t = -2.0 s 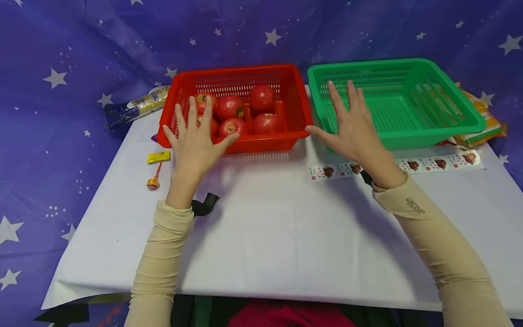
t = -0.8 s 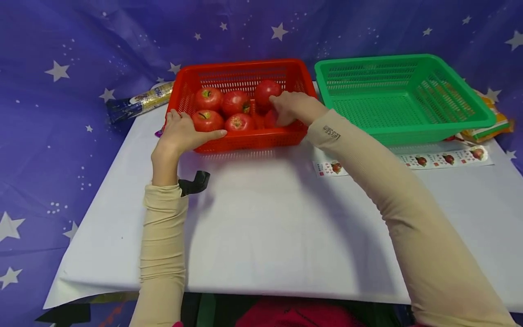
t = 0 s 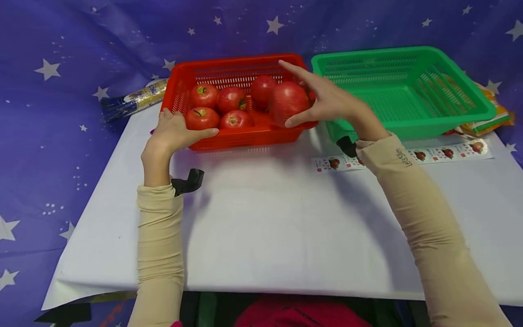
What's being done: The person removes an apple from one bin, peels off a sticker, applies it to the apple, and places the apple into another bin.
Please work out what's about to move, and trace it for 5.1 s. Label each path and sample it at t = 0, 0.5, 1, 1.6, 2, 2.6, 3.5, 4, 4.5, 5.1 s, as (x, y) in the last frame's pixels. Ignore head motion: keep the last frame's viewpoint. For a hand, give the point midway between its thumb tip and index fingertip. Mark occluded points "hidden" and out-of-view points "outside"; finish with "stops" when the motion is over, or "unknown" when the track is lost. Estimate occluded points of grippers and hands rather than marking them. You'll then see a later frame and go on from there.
red apple: (288, 104) (296, 179) (299, 187) (313, 198) (311, 201) (311, 201) (311, 201) (311, 201) (315, 185) (318, 190)
white sticker with apple picture: (328, 164) (328, 164) (328, 164) (328, 164) (328, 164) (332, 160) (351, 155) (368, 154) (359, 163) (341, 165)
long white sticker backing strip: (409, 156) (409, 156) (409, 156) (409, 156) (409, 156) (405, 153) (397, 146) (395, 152) (389, 152) (389, 152)
left hand: (195, 120) (202, 129) (260, 149) (317, 190) (317, 156) (325, 156) (314, 156) (313, 153) (326, 181) (322, 192)
right hand: (280, 99) (297, 180) (305, 187) (330, 166) (328, 170) (328, 165) (354, 152) (357, 148) (346, 163) (321, 174)

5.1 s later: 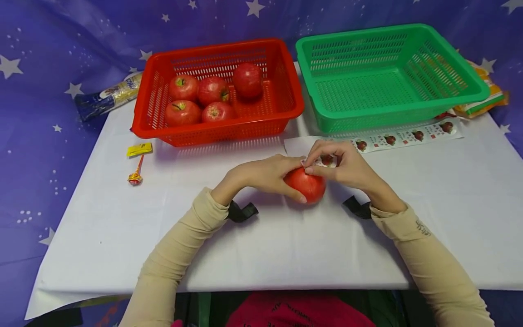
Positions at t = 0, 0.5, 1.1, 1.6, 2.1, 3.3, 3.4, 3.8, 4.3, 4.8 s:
red apple: (306, 183) (305, 173) (305, 172) (307, 174) (304, 179) (306, 186) (306, 189) (305, 185) (308, 204) (361, 108)
white sticker with apple picture: (320, 162) (319, 162) (321, 161) (318, 165) (311, 176) (312, 188) (311, 193) (313, 187) (314, 221) (360, 135)
left hand: (308, 187) (304, 177) (305, 177) (306, 178) (308, 176) (311, 183) (312, 185) (315, 172) (340, 87) (332, 96)
right hand: (305, 169) (307, 166) (307, 160) (310, 161) (318, 161) (316, 182) (318, 183) (313, 164) (303, 201) (356, 110)

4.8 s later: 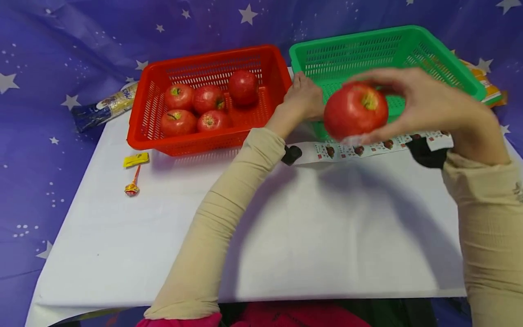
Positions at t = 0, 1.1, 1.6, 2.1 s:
red apple: (355, 113) (321, 78) (321, 77) (316, 83)
white sticker with apple picture: (355, 141) hidden (325, 91) (318, 90)
right hand: (350, 116) (318, 72) (320, 68) unknown

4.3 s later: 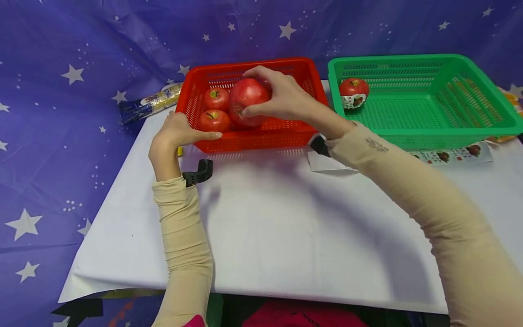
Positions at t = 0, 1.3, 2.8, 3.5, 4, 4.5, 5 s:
red apple: (249, 102) (316, 194) (327, 198) (327, 198) (327, 198) (328, 169) (330, 165)
white sticker with apple picture: hidden (356, 159) (345, 160) (382, 160) (374, 157) (365, 157) (359, 161)
left hand: (206, 130) (318, 192) (343, 159) (320, 154) (334, 179) (343, 155) (339, 167)
right hand: (243, 99) (351, 158) (349, 168) (380, 160) (366, 160) (358, 155) (349, 161)

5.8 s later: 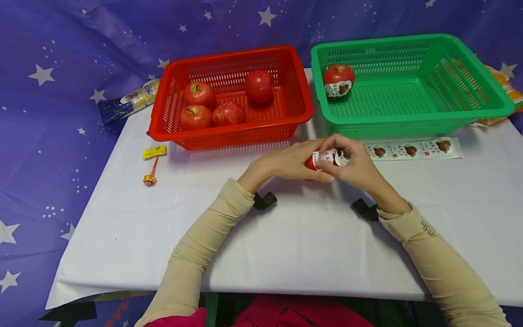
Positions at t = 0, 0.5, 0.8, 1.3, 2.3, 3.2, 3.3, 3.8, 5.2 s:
red apple: (317, 165) (317, 166) (317, 165) (317, 165) (316, 171) (315, 172) (316, 172) (315, 173) (369, 79)
white sticker with apple picture: (329, 159) (330, 159) (329, 159) (327, 162) (324, 166) (324, 171) (325, 171) (322, 163) (370, 87)
left hand: (331, 165) (327, 163) (327, 163) (327, 162) (332, 163) (332, 156) (332, 157) (331, 146) (340, 100)
right hand: (319, 159) (321, 157) (320, 156) (329, 156) (331, 160) (333, 170) (332, 171) (319, 161) (371, 77)

